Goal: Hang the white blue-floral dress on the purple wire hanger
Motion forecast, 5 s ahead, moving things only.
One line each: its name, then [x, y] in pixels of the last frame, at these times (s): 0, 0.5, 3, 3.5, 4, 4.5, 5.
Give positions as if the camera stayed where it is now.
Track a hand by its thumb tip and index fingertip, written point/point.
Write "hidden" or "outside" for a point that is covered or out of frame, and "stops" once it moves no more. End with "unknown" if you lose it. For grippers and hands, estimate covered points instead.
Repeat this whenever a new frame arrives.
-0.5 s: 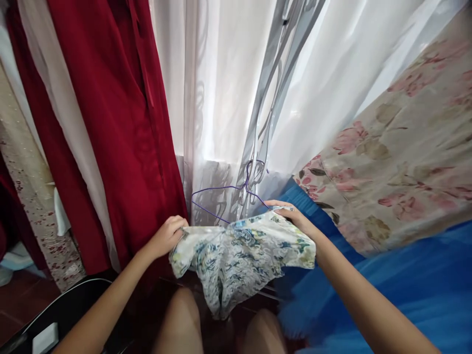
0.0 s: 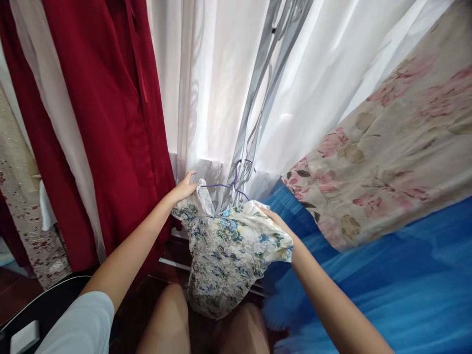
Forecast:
white blue-floral dress: [227, 254] [234, 249] [222, 261] [230, 258] [240, 257] [235, 254] [238, 253]
left hand: [199, 182]/[197, 177] [214, 191]/[212, 190] unknown
right hand: [257, 208]/[253, 212] [298, 216]/[286, 220] [230, 279]/[227, 290] [235, 284]/[236, 303] [235, 305]/[236, 329] [250, 238]/[242, 251] [259, 214]/[251, 224]

